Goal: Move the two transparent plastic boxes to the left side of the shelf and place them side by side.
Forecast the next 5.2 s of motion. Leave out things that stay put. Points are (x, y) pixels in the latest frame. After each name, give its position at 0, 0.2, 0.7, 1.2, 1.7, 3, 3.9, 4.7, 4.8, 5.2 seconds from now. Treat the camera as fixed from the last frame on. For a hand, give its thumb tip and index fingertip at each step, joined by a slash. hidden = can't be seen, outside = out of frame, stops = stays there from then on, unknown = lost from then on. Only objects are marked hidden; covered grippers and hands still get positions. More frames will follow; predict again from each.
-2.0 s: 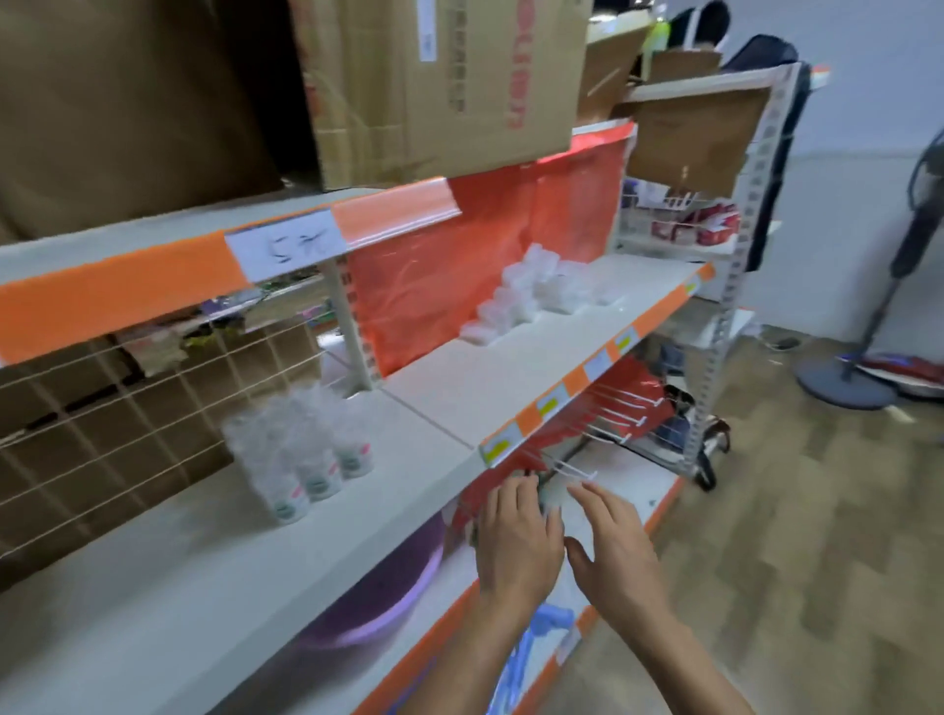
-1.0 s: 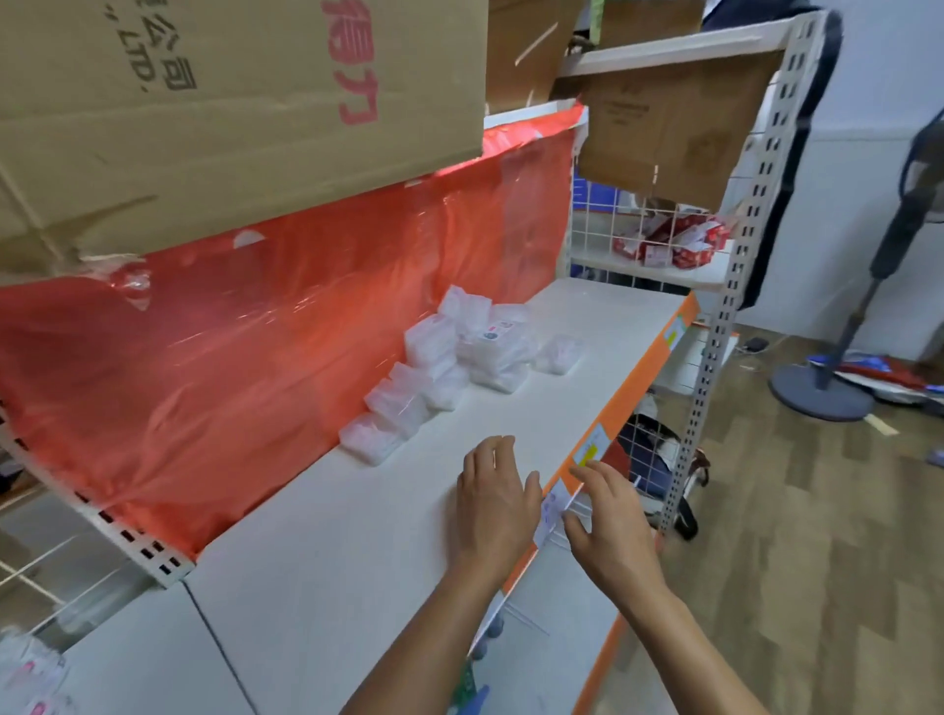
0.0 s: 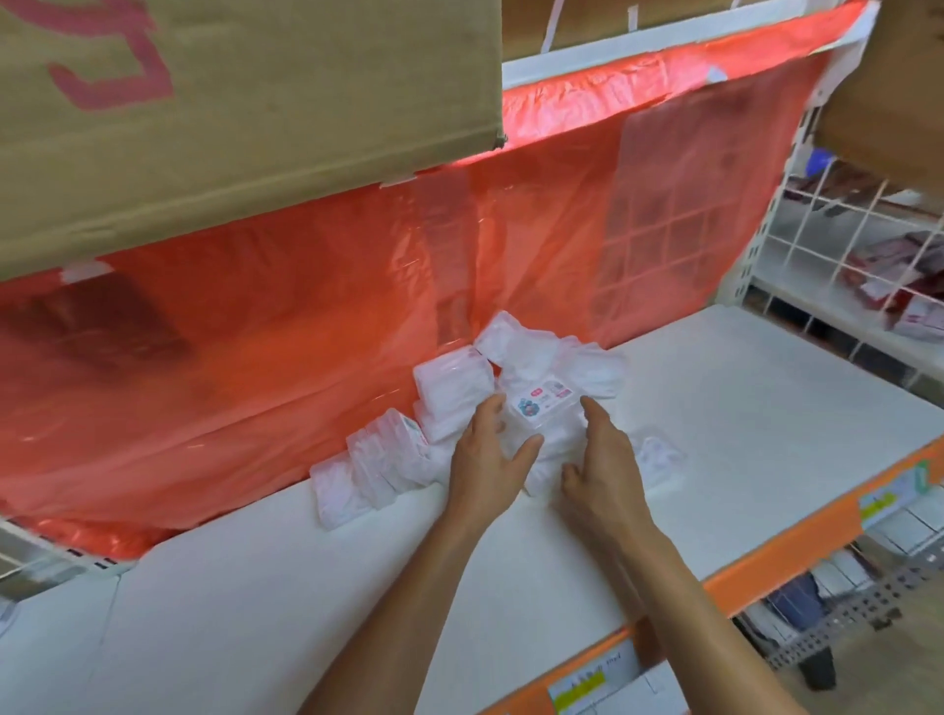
transparent plastic box: (543, 404) (539, 410) (484, 417) (310, 516) outside hidden outside outside outside outside
transparent plastic box: (550, 432) (547, 437) (518, 450) (424, 509) outside outside outside outside outside outside
left hand: (537, 440)/(504, 400) (545, 448)/(504, 408) (481, 447)/(448, 427) (287, 600)/(244, 535) outside unknown
right hand: (572, 462)/(572, 406) (567, 472)/(579, 401) (531, 464)/(539, 439) (436, 502)/(420, 474) outside outside outside outside outside outside

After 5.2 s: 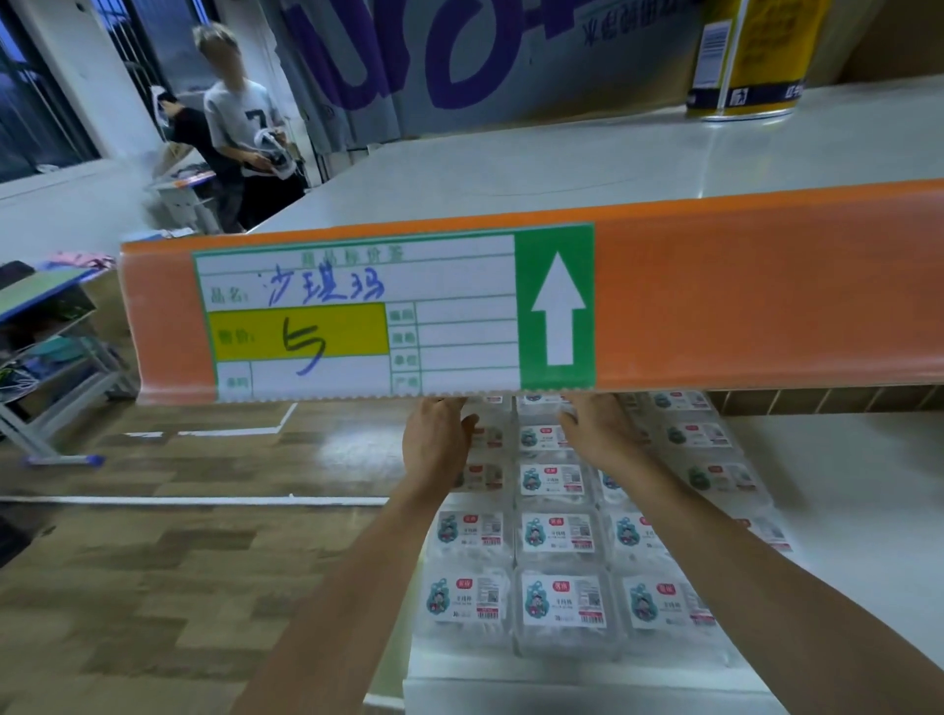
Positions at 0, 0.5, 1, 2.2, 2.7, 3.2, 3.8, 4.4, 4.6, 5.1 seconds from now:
left hand: (472, 410)/(463, 388) (469, 408)/(461, 397) (478, 426)/(483, 425) outside outside outside outside outside outside outside
right hand: (561, 411)/(555, 385) (556, 409)/(558, 405) (560, 416)/(559, 388) outside outside outside outside outside outside outside

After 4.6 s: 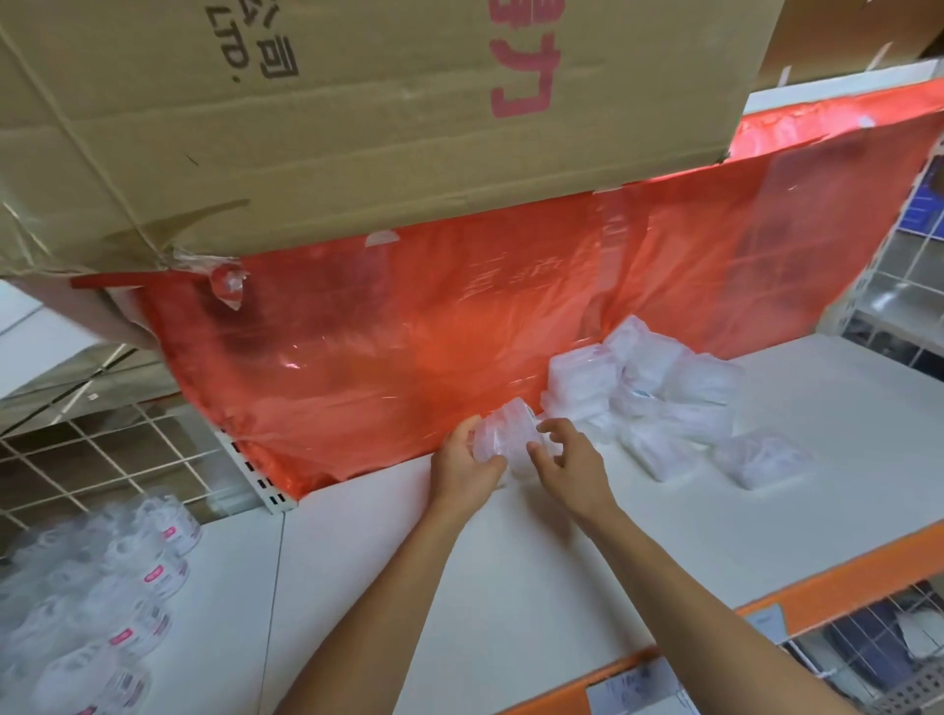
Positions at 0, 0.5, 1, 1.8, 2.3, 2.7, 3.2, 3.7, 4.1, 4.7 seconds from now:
transparent plastic box: (493, 438) (413, 477) (247, 522) outside outside outside outside outside outside outside
transparent plastic box: (521, 427) (480, 453) (333, 493) outside outside outside outside outside outside outside
left hand: (497, 456)/(478, 418) (375, 468)/(376, 452) (206, 567)/(176, 537) outside outside outside outside outside outside outside
right hand: (528, 446)/(537, 429) (496, 489)/(493, 432) (312, 561)/(308, 493) outside outside outside outside outside outside outside

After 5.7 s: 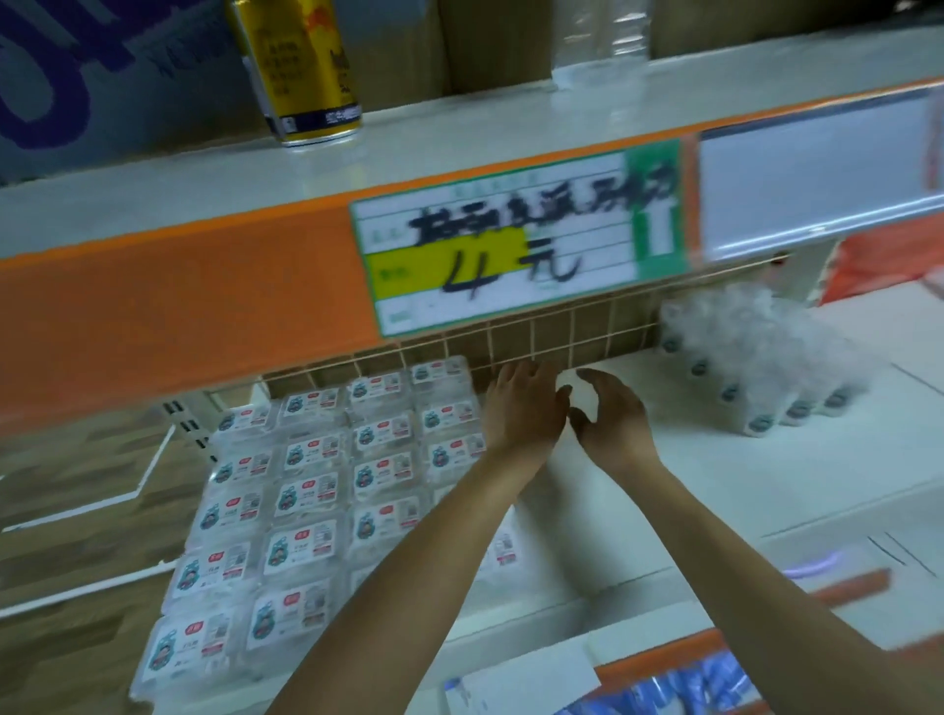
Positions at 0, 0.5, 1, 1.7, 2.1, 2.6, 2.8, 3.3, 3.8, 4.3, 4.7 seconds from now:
transparent plastic box: hidden outside outside outside outside outside outside outside (933, 290) (880, 348) (805, 467)
transparent plastic box: hidden outside outside outside outside outside outside outside outside outside (862, 433)
left hand: (562, 383)/(555, 366) (880, 381)/(865, 358) outside outside outside outside outside outside/(943, 270) outside/(933, 278) outside/(880, 345) (881, 489)/(809, 486)
right hand: (572, 406)/(581, 369) (883, 405)/(881, 361) outside outside outside outside outside outside outside outside outside/(911, 421)

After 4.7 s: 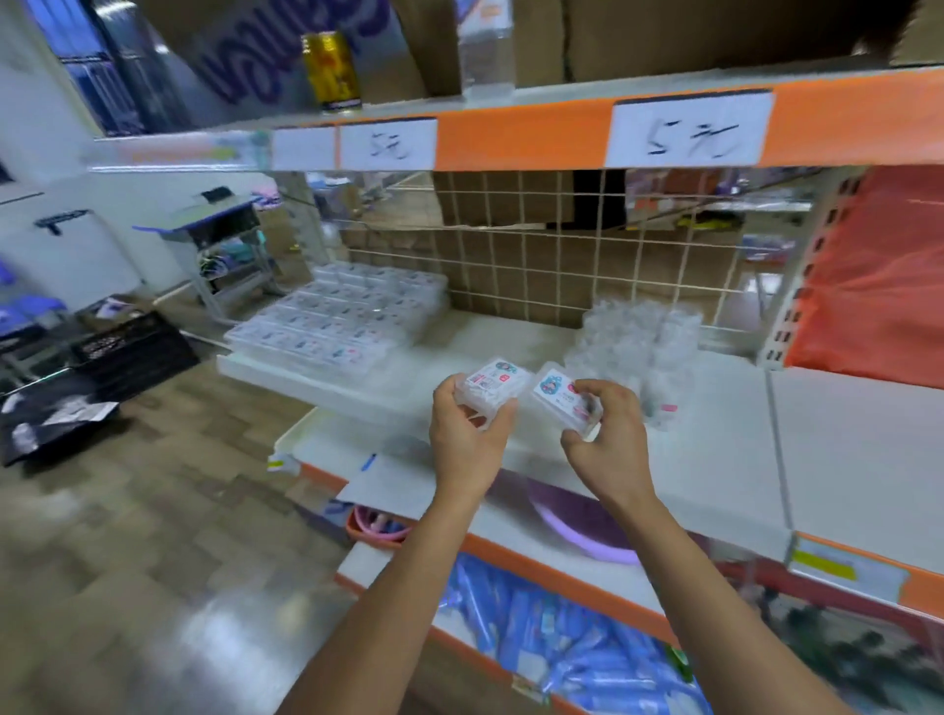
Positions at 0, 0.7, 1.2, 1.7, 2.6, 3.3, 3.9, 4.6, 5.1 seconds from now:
transparent plastic box: (494, 386) (291, 374) (284, 316) (296, 298) (312, 284) (314, 281) (311, 281) stops
transparent plastic box: (565, 398) (356, 369) (331, 312) (342, 306) (352, 294) (349, 292) (350, 291) (344, 287) (337, 285)
left hand: (502, 406)/(459, 378) (311, 384)/(278, 379) (300, 318)/(287, 304) (314, 301)/(301, 289) (311, 290)/(319, 275) (313, 293)/(317, 269) stops
right hand: (566, 435)/(567, 388) (351, 389)/(357, 357) (324, 322)/(331, 299) (333, 311)/(340, 293) (352, 306)/(342, 287) (346, 302)/(346, 281) (344, 299)/(349, 280) (339, 297)/(343, 282) (334, 295)/(336, 280)

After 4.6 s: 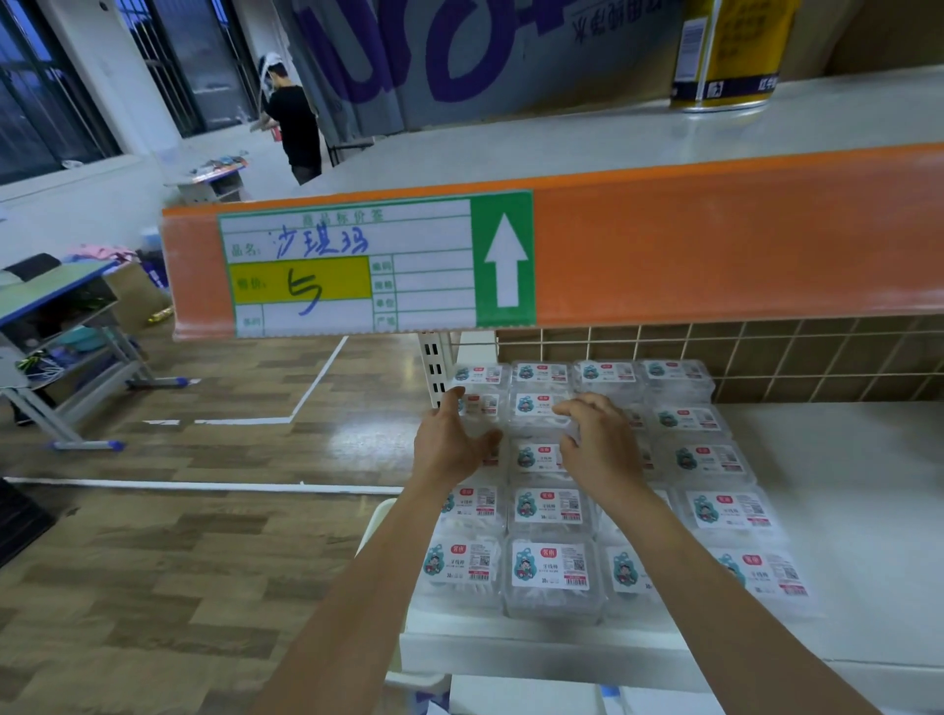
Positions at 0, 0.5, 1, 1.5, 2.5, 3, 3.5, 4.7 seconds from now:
left hand: (501, 430)/(460, 388) (508, 422)/(463, 389) (548, 418)/(502, 382) (843, 466)/(783, 449) outside outside outside outside
right hand: (571, 433)/(557, 404) (574, 436)/(555, 405) (595, 446)/(580, 413) (869, 513)/(843, 461) outside outside outside outside

